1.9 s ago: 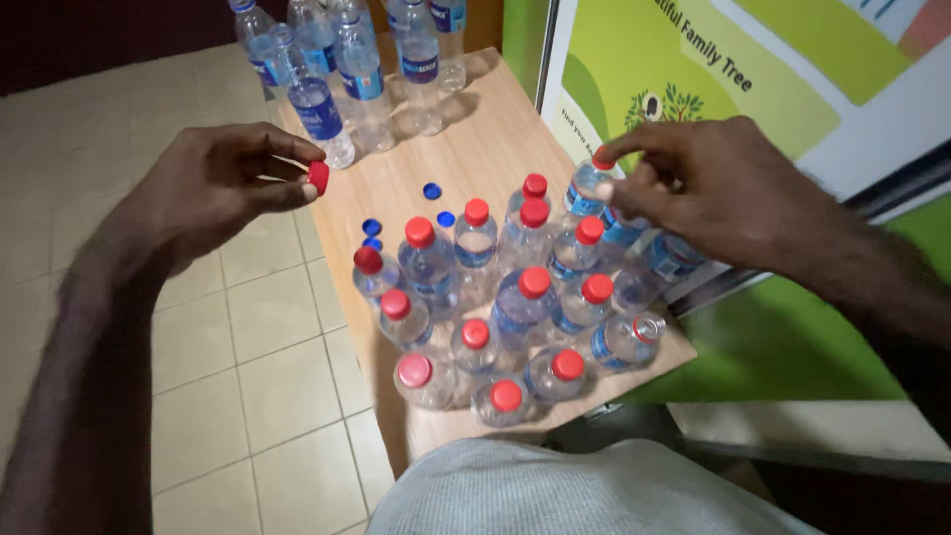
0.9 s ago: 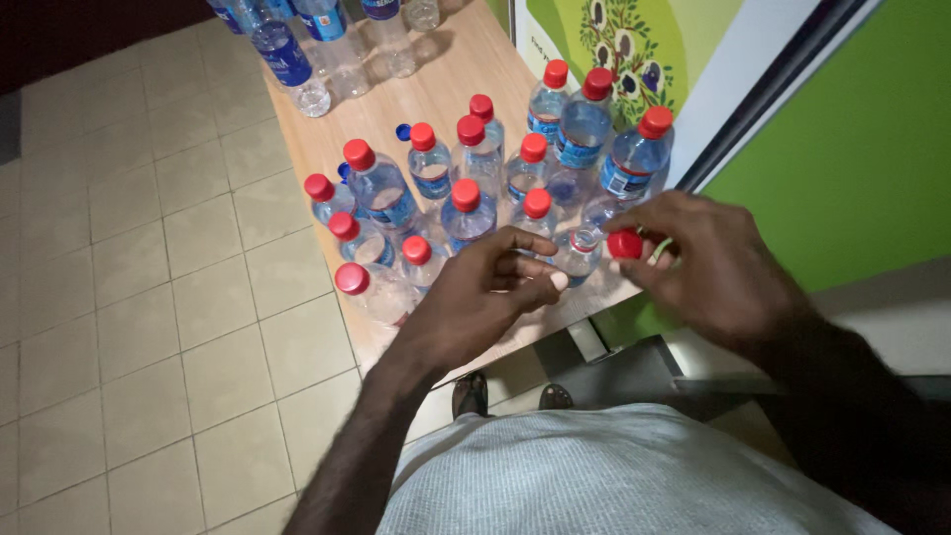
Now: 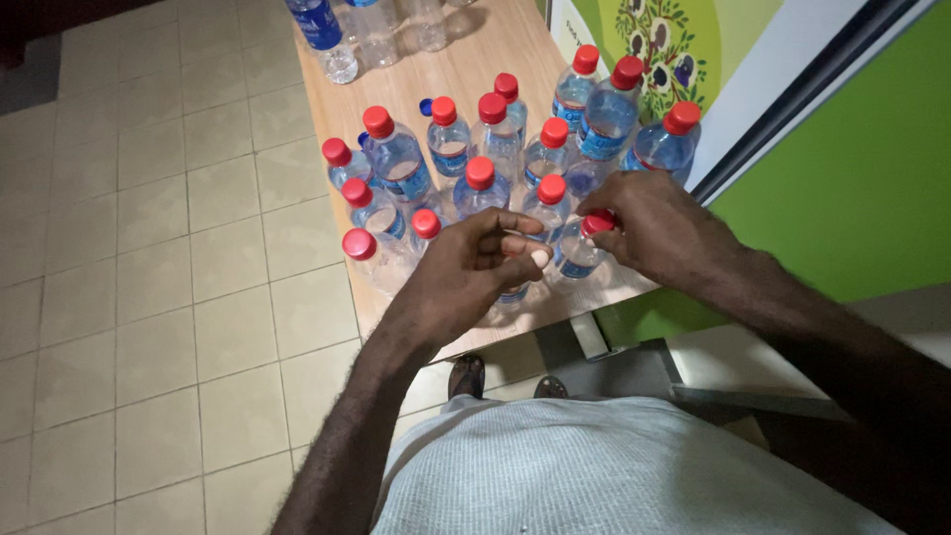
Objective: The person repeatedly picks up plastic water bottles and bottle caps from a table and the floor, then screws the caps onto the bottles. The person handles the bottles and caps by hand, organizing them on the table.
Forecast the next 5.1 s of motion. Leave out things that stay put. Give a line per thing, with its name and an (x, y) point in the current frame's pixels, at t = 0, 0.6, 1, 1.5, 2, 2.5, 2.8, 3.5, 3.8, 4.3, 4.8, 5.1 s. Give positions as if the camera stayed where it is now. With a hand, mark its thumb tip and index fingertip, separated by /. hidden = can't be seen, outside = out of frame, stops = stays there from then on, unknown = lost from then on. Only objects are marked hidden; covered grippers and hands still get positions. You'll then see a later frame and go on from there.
red bottle cap: (599, 223) (610, 235) (644, 328) (613, 439) (517, 528) (508, 513) (531, 500) (567, 463) (581, 448) (608, 359) (593, 288) (587, 278)
small clear bottle with blue label: (580, 250) (586, 260) (594, 337) (580, 410) (505, 456) (499, 453) (509, 463) (557, 456) (575, 433) (594, 367) (578, 309) (572, 300)
left hand: (537, 261)/(538, 234) (559, 290)/(555, 259) (633, 423)/(597, 291) (600, 511)/(600, 420) outside/(503, 493) outside/(497, 482) outside/(507, 484) outside/(554, 472) (578, 501)/(558, 422) (617, 468)/(556, 324) (628, 424)/(553, 306) (632, 407)/(552, 299)
right hand: (592, 244)/(585, 216) (596, 257)/(594, 227) (645, 358)/(624, 315) (600, 407)/(639, 434) outside/(531, 521) outside/(529, 505) (521, 518)/(551, 513) (561, 469)/(558, 433) (574, 438)/(582, 417) (593, 388)/(604, 345) (582, 316)/(590, 278) (575, 303)/(586, 267)

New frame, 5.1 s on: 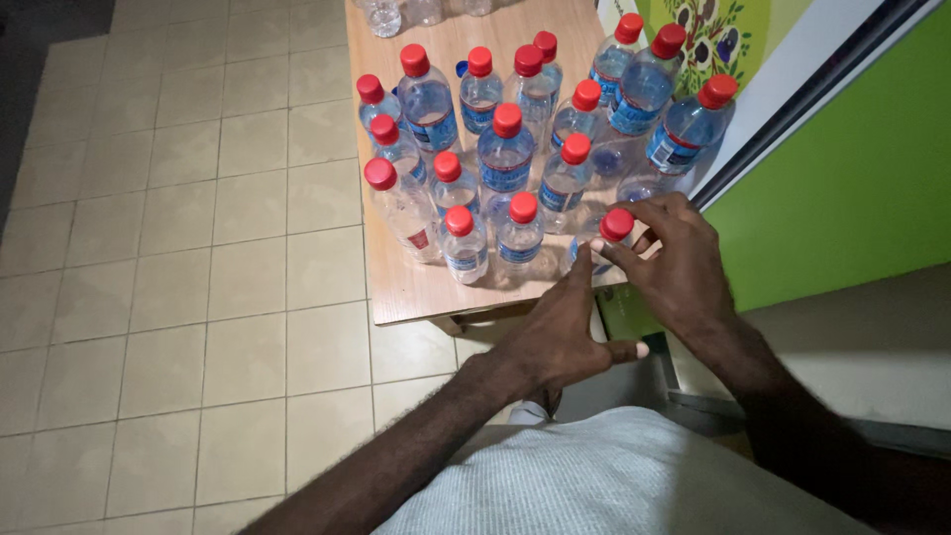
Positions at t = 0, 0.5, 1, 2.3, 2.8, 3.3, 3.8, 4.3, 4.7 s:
blue bottle cap: hidden hidden hidden (415, 99) (415, 99) (415, 99) (415, 99) (395, 115) (380, 127)
left hand: (646, 355)/(576, 244) (638, 340)/(577, 243) (634, 345)/(574, 253) (182, 322)/(224, 287) (167, 186)/(204, 175) (239, 65)/(266, 69) (286, 16)/(311, 25) outside/(283, 15) outside/(282, 5)
right hand: (600, 248)/(617, 213) (587, 247)/(611, 208) (597, 260)/(632, 214) (250, 295)/(256, 309) (225, 165)/(233, 188) (313, 74)/(311, 93) (352, 78)/(372, 80) (340, 96)/(354, 84) (363, 92)/(368, 91)

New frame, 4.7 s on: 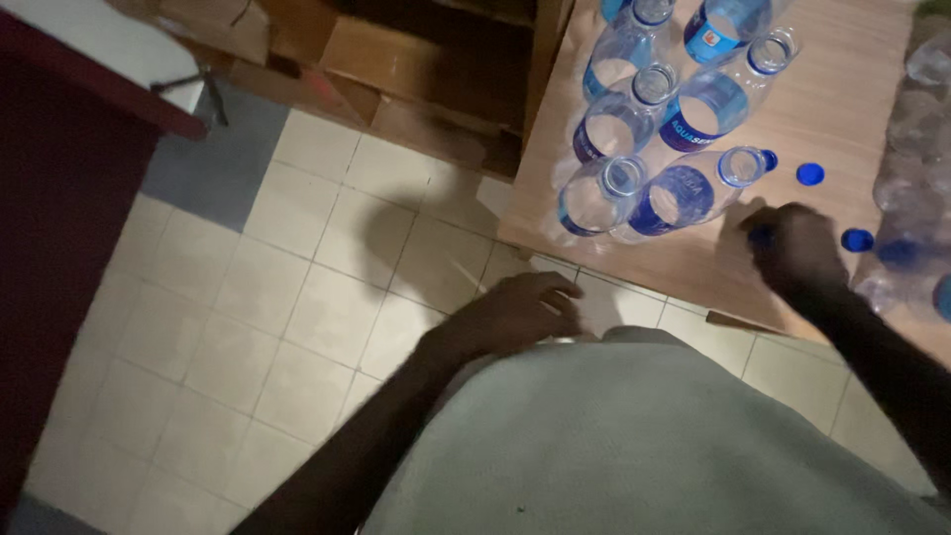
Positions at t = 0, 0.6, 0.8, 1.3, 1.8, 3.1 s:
blue bottle cap: (761, 238) (787, 127) (655, 131) (614, 139) (615, 132) (628, 146)
left hand: (578, 323)/(572, 297) (626, 229)/(574, 122) (627, 218)/(584, 126) (610, 198)/(595, 125) (615, 192)/(600, 121) (624, 202)/(606, 130)
right hand: (755, 235)/(742, 228) (772, 165)/(786, 110) (659, 165)/(647, 114) (614, 160)/(609, 133) (612, 148)/(632, 148) (602, 164)/(663, 141)

